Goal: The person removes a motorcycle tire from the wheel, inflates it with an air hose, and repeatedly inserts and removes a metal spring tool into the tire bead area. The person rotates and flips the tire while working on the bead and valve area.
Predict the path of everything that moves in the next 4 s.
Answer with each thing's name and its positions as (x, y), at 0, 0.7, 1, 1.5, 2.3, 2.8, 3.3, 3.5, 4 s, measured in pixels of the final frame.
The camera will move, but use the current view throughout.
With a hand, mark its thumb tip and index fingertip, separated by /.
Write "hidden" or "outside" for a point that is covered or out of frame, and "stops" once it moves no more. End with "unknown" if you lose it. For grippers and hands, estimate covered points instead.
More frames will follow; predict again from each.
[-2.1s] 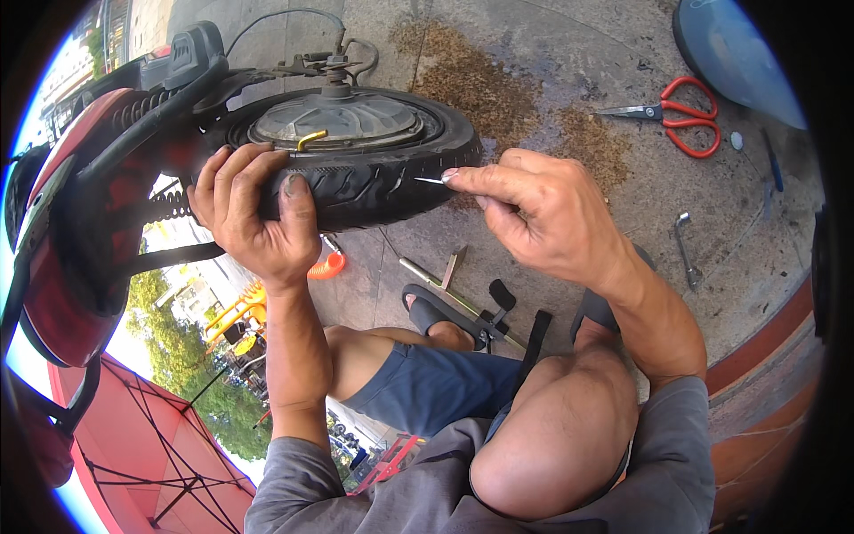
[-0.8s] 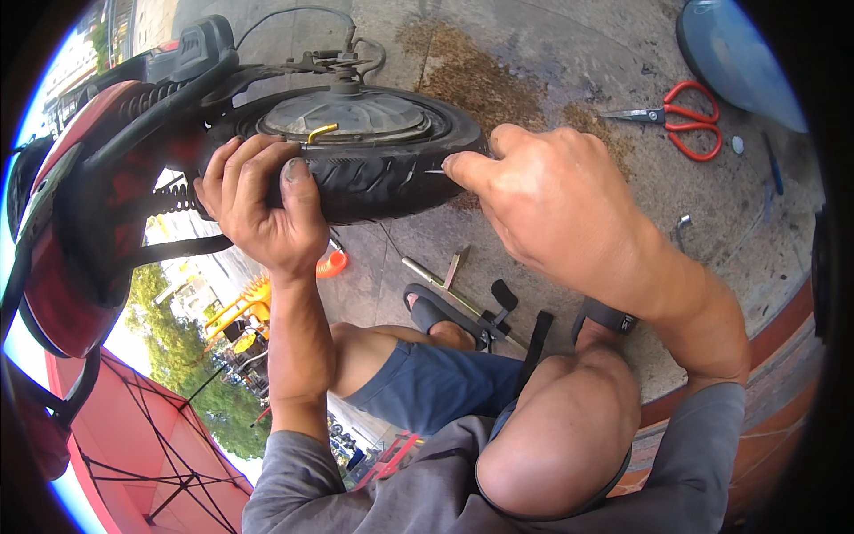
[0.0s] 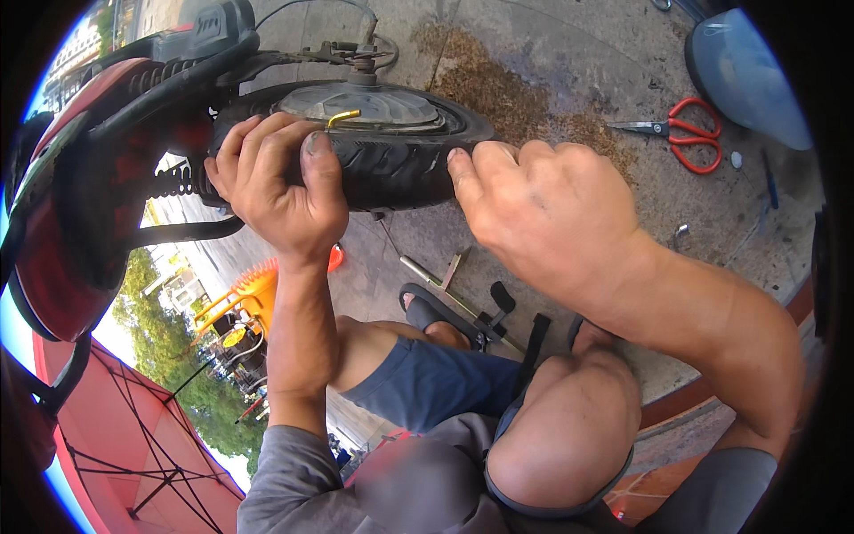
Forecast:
black scooter wheel with tire and hub motor: (358, 143) (353, 148) (354, 152) (342, 149) (347, 147) (331, 152) (321, 148) (335, 149) (315, 116)
small pointed metal tool: (449, 157) (430, 150) (430, 156) (421, 151) (426, 157) (430, 160) (670, 202) hidden hidden
left hand: (325, 136)/(316, 131) (334, 102)/(320, 105) (341, 99)/(322, 102) (333, 91)/(313, 92) (338, 93)/(319, 93) (339, 111)/(324, 113) (333, 107)/(319, 110) (367, 110)/(348, 107) (277, 158)/(208, 89)
right hand: (500, 201)/(501, 192) (508, 172)/(482, 138) (508, 167)/(496, 150) (502, 163)/(499, 155) (495, 163)/(491, 153) (497, 162)/(499, 157) (683, 209)/(671, 185) (697, 227)/(697, 200) (429, 150)/(383, 46)

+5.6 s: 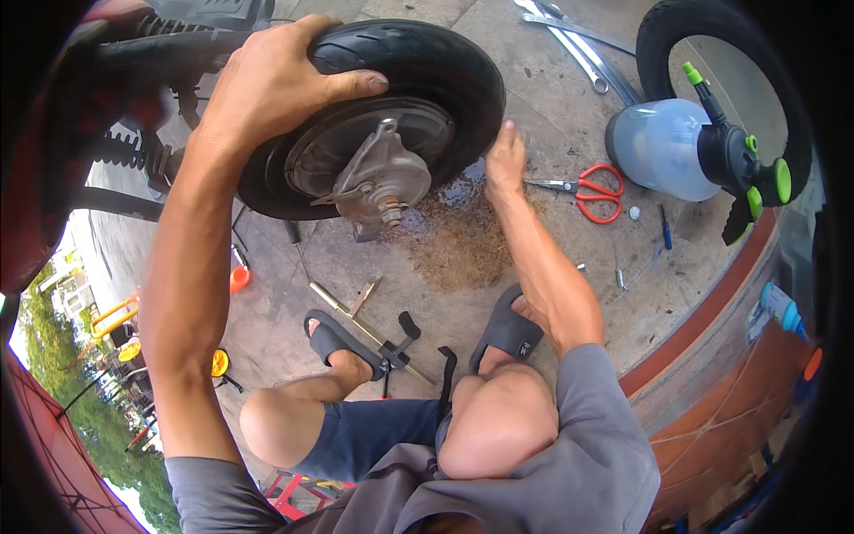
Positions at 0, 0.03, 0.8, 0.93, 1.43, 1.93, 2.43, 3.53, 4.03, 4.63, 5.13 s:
black scooter wheel with tire and hub motor: (371, 127) (374, 127) (374, 136) (371, 134) (381, 111) (371, 112) (371, 112) (371, 112) (375, 111) (386, 104) (411, 105)
left hand: (379, 88)/(332, 26) (383, 89)/(336, 24) (297, 114)/(258, 87) (292, 110)/(255, 86) (285, 93)/(254, 79) (282, 106)/(235, 79) (394, 287)/(387, 262) (296, 207)/(295, 201) (320, 202)/(315, 163) (332, 195)/(328, 159) (340, 201)/(337, 164)
right hand: (511, 118)/(489, 112) (515, 112)/(493, 102) (524, 90)/(485, 80) (518, 89)/(480, 81) (512, 81)/(482, 83) (517, 62)/(522, 72) (546, 75)/(552, 60) (530, 126)/(545, 118) (529, 116)/(541, 115) (568, 89)/(578, 86) (528, 199)/(537, 182)

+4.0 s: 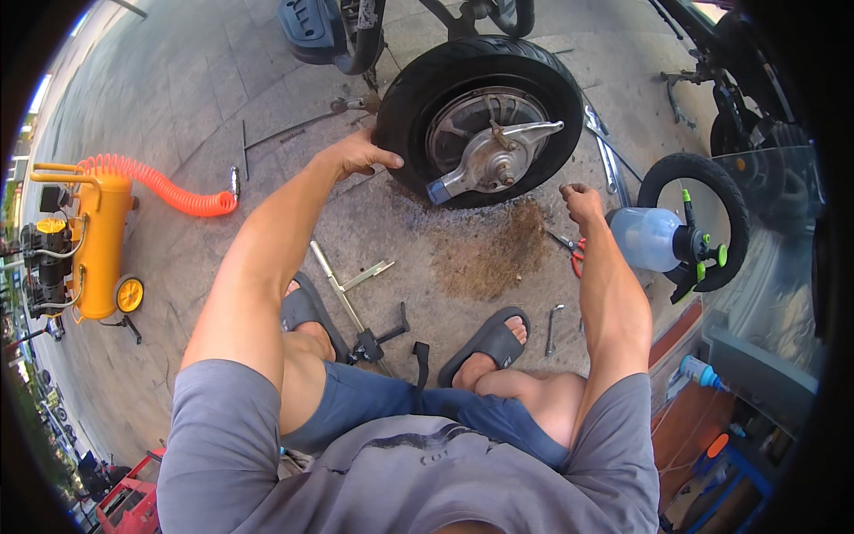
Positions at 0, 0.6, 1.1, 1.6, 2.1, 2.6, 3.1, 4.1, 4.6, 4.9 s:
black scooter wheel with tire and hub motor: (480, 124) (487, 125) (506, 136) (530, 147) (536, 159) (536, 169) (525, 180) (539, 168) (543, 164) (545, 156)
left hand: (402, 162)/(393, 133) (412, 163)/(408, 136) (421, 172)/(415, 144) (436, 181)/(426, 150) (433, 183)/(428, 154) (429, 182)/(426, 156) (428, 184)/(418, 155) (356, 272)/(358, 265) (395, 199)/(396, 181) (409, 179)/(416, 163)
right hand: (559, 187)/(563, 191) (594, 181)/(598, 182) (558, 237)/(563, 229) (522, 293)/(530, 291) (517, 295)/(525, 295) (516, 300)/(523, 300) (511, 303)/(524, 309) (441, 257)/(472, 249) (453, 270)/(470, 255) (434, 267)/(433, 254)

